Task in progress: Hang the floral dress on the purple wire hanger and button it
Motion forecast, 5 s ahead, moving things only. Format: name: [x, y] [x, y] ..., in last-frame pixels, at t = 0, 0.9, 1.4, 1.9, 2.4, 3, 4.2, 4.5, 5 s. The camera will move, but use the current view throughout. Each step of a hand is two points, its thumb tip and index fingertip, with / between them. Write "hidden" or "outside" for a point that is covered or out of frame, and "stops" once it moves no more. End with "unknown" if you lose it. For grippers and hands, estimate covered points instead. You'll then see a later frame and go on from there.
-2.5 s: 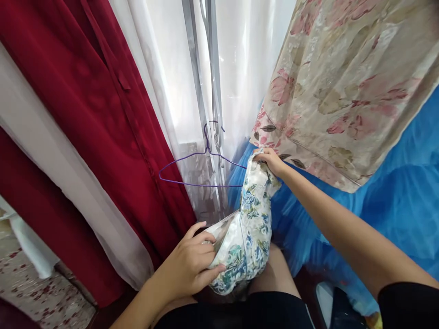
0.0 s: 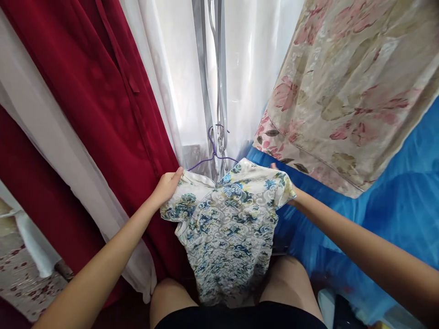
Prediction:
white and blue floral dress: [228, 228] [169, 272] [181, 265] [236, 217] [225, 228] [229, 219] [231, 220] [233, 214] [230, 215]
purple wire hanger: [215, 163] [132, 205] [215, 208] [243, 148] [228, 167] [234, 160] stops
left hand: [183, 168]/[183, 183] [155, 171]/[165, 191] [253, 184]/[252, 193] unknown
right hand: [263, 164]/[248, 175] [241, 317]/[200, 255] [257, 240]/[257, 188] [279, 180]/[280, 151] [270, 197]/[268, 166] [232, 250]/[234, 236] [244, 245]/[250, 260] [241, 242]/[247, 259] [234, 173]/[236, 181]

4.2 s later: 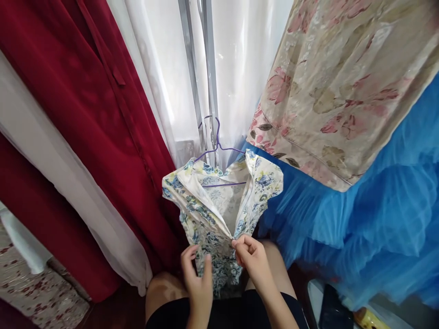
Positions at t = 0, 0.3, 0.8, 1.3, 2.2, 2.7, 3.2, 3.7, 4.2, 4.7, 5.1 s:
white and blue floral dress: [221, 215] [223, 209] [220, 210] [223, 218] [232, 212] [250, 223] [234, 270] [243, 287] [220, 228] [207, 227] [198, 220]
left hand: [208, 253]/[197, 245] [232, 244]/[234, 250] [235, 253]/[242, 251] [221, 181]/[222, 171] [180, 212]/[180, 219] [211, 223]/[216, 224] [233, 238]/[238, 225] [213, 289]/[208, 283] [167, 204]/[169, 201] [159, 187]/[167, 187] [143, 190]/[153, 184]
right hand: [232, 239]/[239, 253] [229, 236]/[235, 252] [222, 168]/[225, 176] [234, 170]/[235, 177] [237, 209]/[239, 217] [263, 238]/[257, 236] unknown

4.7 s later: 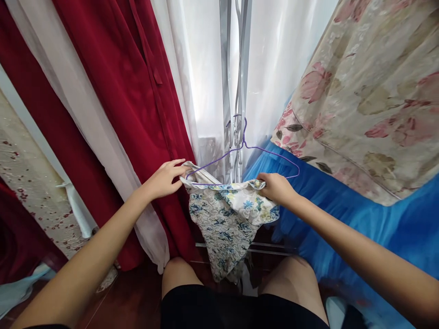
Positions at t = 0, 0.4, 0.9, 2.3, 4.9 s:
white and blue floral dress: [226, 221] [218, 213] [220, 217] [239, 219] hidden
left hand: [185, 179]/[192, 179] [172, 179]/[180, 175] [210, 161]/[211, 157] [186, 174]/[189, 176] unknown
right hand: [263, 189]/[257, 186] [257, 192]/[253, 189] [253, 196]/[251, 193] [295, 170]/[276, 178] unknown

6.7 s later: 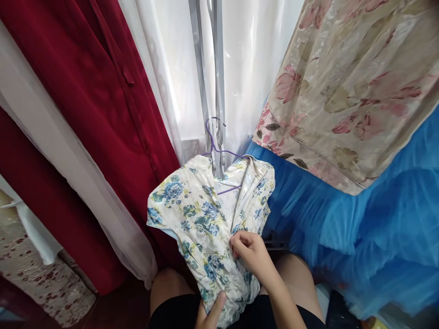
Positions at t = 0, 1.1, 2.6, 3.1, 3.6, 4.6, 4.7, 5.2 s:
white and blue floral dress: [213, 233] [218, 208] [214, 213] [223, 214] [236, 271] [221, 223] [217, 223] [218, 209]
right hand: [230, 236]/[234, 251] [230, 247]/[231, 264] [214, 198]/[220, 208] [225, 216]/[229, 228] [246, 242]/[231, 256] [235, 160]/[235, 162] [231, 164]/[231, 164] [235, 163]/[237, 163]

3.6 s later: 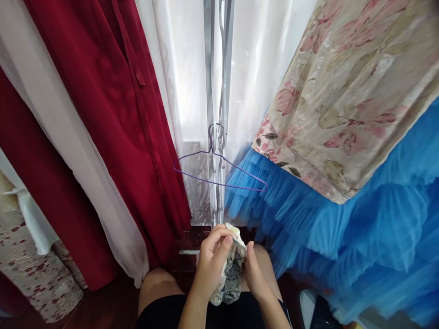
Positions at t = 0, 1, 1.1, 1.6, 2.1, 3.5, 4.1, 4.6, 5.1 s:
white and blue floral dress: [230, 267] [219, 222] [215, 222] [217, 209] [213, 210] [222, 222] [227, 223] [215, 215] [226, 205]
purple wire hanger: [216, 166] [216, 166] [216, 166] [216, 166] [216, 166] [236, 150] [222, 162] [227, 159] [227, 159]
left hand: [230, 235]/[235, 240] [193, 215]/[187, 226] [184, 211]/[181, 219] [166, 168]/[172, 165] [181, 157]/[181, 168] [160, 196]/[186, 196] [195, 238]/[195, 234] [204, 260]/[203, 255] [214, 249]/[212, 242]
right hand: [241, 241]/[226, 254] [235, 164]/[235, 166] [231, 168]/[231, 168] [236, 167]/[237, 167] [267, 178]/[261, 182] [280, 182]/[275, 188] [284, 192]/[286, 188] [219, 233]/[221, 249] [234, 241]/[233, 255]

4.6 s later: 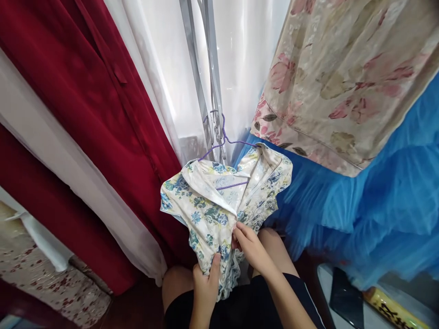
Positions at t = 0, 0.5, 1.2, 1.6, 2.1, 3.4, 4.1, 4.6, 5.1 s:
white and blue floral dress: [223, 208] [233, 197] [226, 199] [235, 207] [235, 192] [273, 271] [211, 211] [213, 200] [226, 214]
left hand: [219, 254]/[218, 249] [228, 242]/[225, 235] [243, 237]/[247, 235] [235, 164]/[240, 164] [172, 175]/[172, 178] [236, 269]/[232, 268] [172, 168]/[178, 172] [165, 167]/[170, 165] [198, 164]/[198, 161]
right hand: [230, 225]/[235, 241] [247, 232]/[248, 246] [237, 157]/[233, 164] [241, 165]/[241, 176] [232, 192]/[233, 203] [280, 243]/[289, 252] [243, 177]/[239, 178] [241, 181]/[239, 186] [259, 177]/[263, 153]

